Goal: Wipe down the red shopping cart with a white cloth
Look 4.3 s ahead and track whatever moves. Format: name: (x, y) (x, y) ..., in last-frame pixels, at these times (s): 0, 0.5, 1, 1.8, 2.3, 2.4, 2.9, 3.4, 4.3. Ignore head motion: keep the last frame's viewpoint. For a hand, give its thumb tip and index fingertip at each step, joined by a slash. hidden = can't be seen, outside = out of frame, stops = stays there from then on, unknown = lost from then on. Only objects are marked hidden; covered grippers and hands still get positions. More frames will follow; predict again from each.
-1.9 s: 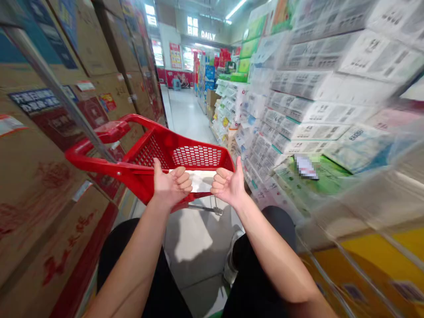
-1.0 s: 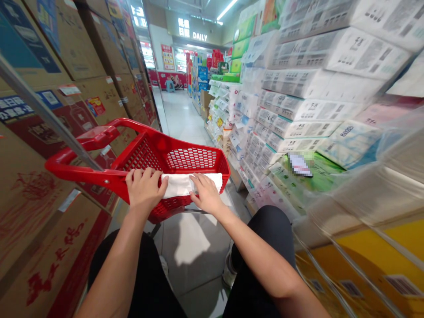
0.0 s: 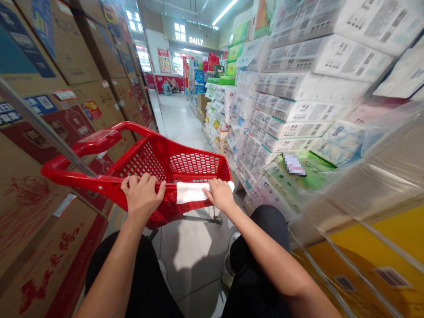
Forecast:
white cloth: (202, 191) (194, 192) (205, 191) (201, 190) (188, 191) (196, 190) (191, 187) (206, 187) (197, 194)
left hand: (164, 183)/(159, 186) (165, 185)/(159, 187) (167, 184)/(159, 186) (161, 181)/(155, 183) (160, 179)/(159, 180) (158, 178)/(157, 180) (168, 179)/(167, 180) (163, 178)/(162, 180) (154, 178)/(155, 182)
right hand: (204, 189)/(210, 187) (193, 191)/(197, 188) (208, 190)/(213, 189) (206, 188)/(211, 187) (187, 186)/(193, 187) (201, 185)/(206, 187) (177, 181)/(184, 183) (211, 184)/(216, 185) (200, 194)/(205, 193)

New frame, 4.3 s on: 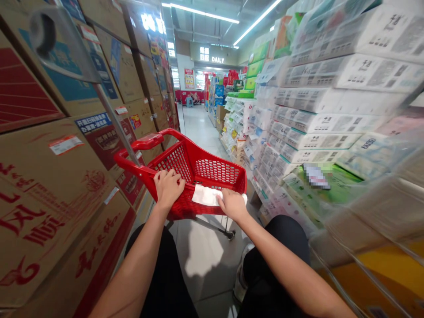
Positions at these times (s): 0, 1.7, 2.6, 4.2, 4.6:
red shopping cart: (187, 177) (206, 185) (214, 183) hidden (207, 185)
white cloth: (216, 197) (216, 217) (220, 213) (219, 208) (217, 212)
left hand: (182, 179)/(182, 183) (190, 185)/(185, 172) (197, 195)/(203, 187) unknown
right hand: (219, 197)/(223, 197) (213, 223)/(215, 217) (210, 216)/(219, 214) (218, 210)/(226, 207) (222, 218)/(224, 204)

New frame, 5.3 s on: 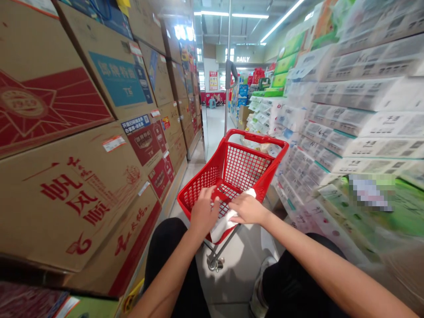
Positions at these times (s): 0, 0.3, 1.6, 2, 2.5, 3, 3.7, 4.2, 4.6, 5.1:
red shopping cart: (231, 184) (233, 184) (236, 185) (238, 185) (240, 183) (241, 184) (238, 185) (241, 184) (239, 185) (239, 182)
white cloth: (231, 215) (228, 216) (233, 196) (252, 192) (222, 201) (256, 193) (246, 196) (233, 199) (245, 197) (226, 200)
left hand: (216, 198)/(217, 185) (220, 213)/(218, 201) (205, 205)/(195, 204) (209, 205)/(199, 203) (206, 203)/(201, 203) (211, 205)/(201, 202) (209, 206)/(199, 203) (209, 203)/(202, 202) (207, 206)/(197, 203) (205, 202)/(199, 202)
right hand: (228, 221)/(233, 212) (224, 218)/(232, 210) (230, 197)/(237, 194) (241, 194)/(245, 193) (215, 201)/(219, 199) (244, 188)/(249, 192) (239, 191)/(244, 194) (222, 198)/(227, 198) (237, 196)/(243, 195) (212, 200)/(220, 198)

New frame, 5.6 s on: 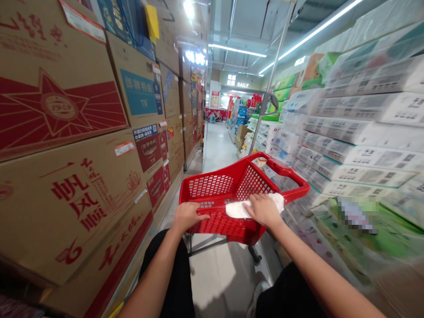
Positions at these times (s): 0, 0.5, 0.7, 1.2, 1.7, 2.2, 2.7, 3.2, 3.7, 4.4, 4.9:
white cloth: (254, 207) (228, 212) (220, 213) (266, 206) (218, 213) (261, 205) (228, 214) (268, 206) (224, 214) (246, 212) (235, 213)
right hand: (243, 204)/(250, 204) (215, 213)/(222, 210) (205, 215)/(213, 211) (256, 203)/(263, 203) (200, 208)/(205, 210) (251, 198)/(257, 201) (216, 209)/(222, 211) (255, 200)/(262, 203) (216, 210)/(222, 211) (234, 208)/(240, 209) (228, 210)/(233, 211)

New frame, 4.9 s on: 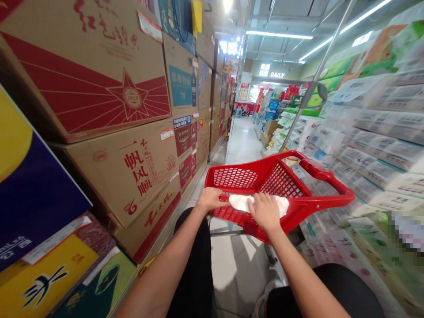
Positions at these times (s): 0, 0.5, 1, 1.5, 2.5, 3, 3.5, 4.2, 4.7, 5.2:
white cloth: (258, 204) (272, 206) (266, 204) (278, 207) (296, 203) (247, 202) (278, 205) (289, 203) (245, 200) (279, 200)
right hand: (252, 200)/(256, 202) (259, 197)/(264, 201) (256, 198)/(261, 202) (263, 197)/(268, 202) (283, 198)/(288, 201) (242, 200)/(247, 200) (266, 200)/(271, 203) (277, 196)/(283, 201) (235, 197)/(242, 198) (264, 198)/(273, 196)

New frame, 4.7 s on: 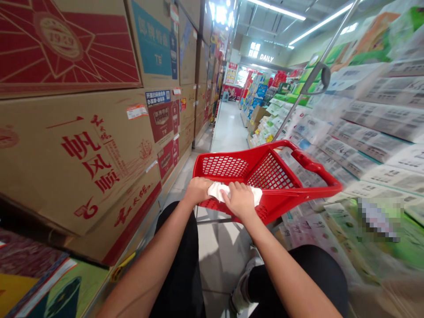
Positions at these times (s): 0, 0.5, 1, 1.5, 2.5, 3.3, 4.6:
red shopping cart: (253, 181) (248, 180) (254, 178) (250, 176) (238, 180) (235, 173) (240, 164)
white cloth: (235, 193) (270, 193) (251, 190) (277, 189) (277, 194) (258, 204) (260, 175)
left hand: (214, 192)/(210, 189) (219, 191)/(211, 185) (230, 192)/(223, 185) (225, 187)/(220, 180) (221, 174)/(216, 181) (247, 189)/(246, 191) (245, 197)/(256, 182)
right hand: (224, 190)/(231, 190) (255, 191)/(264, 188) (246, 189)/(253, 189) (268, 186)/(273, 185) (301, 199)/(290, 189) (288, 190)/(274, 199) (295, 161)/(294, 159)

